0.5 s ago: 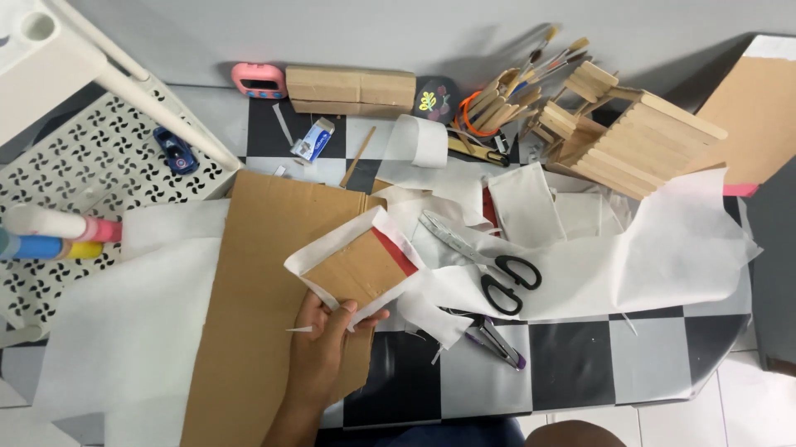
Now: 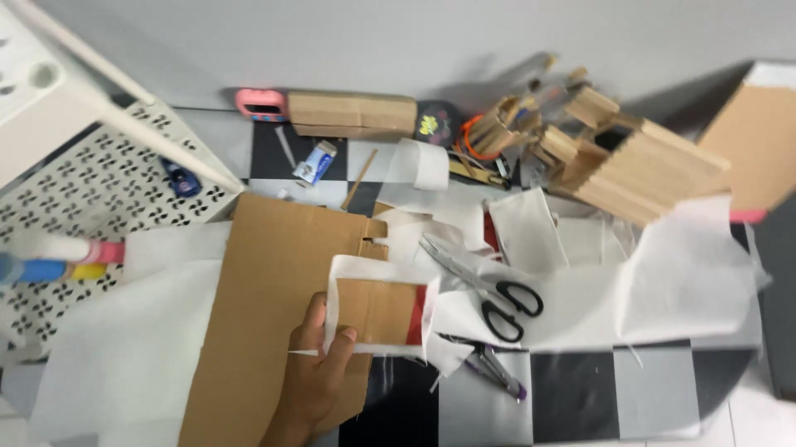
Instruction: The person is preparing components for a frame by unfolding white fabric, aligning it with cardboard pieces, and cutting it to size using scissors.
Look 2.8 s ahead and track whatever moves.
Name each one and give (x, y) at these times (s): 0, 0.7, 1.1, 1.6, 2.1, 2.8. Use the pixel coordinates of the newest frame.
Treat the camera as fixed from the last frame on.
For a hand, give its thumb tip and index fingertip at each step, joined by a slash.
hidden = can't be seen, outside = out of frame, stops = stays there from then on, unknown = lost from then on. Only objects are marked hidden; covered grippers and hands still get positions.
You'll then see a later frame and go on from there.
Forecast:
small cardboard square with white fabric border and red stripe: (379, 310) (405, 297) (368, 281) (354, 274) (356, 272) (338, 274)
black-handled scissors: (485, 288) (485, 288) (485, 296) (508, 298) (464, 332) (431, 342)
long white fabric sheet: (632, 292) (632, 292) (632, 292) (663, 343) (657, 359) (657, 359)
left hand: (349, 328)/(354, 314) (401, 331)/(398, 296) (366, 312)/(360, 294) (357, 310)/(346, 280) (360, 304)/(350, 279) (346, 309)/(332, 282)
right hand: outside (463, 321)/(463, 289) (497, 325)/(500, 295) (520, 326)/(508, 292) (437, 369)/(440, 313) (424, 400)/(408, 316)

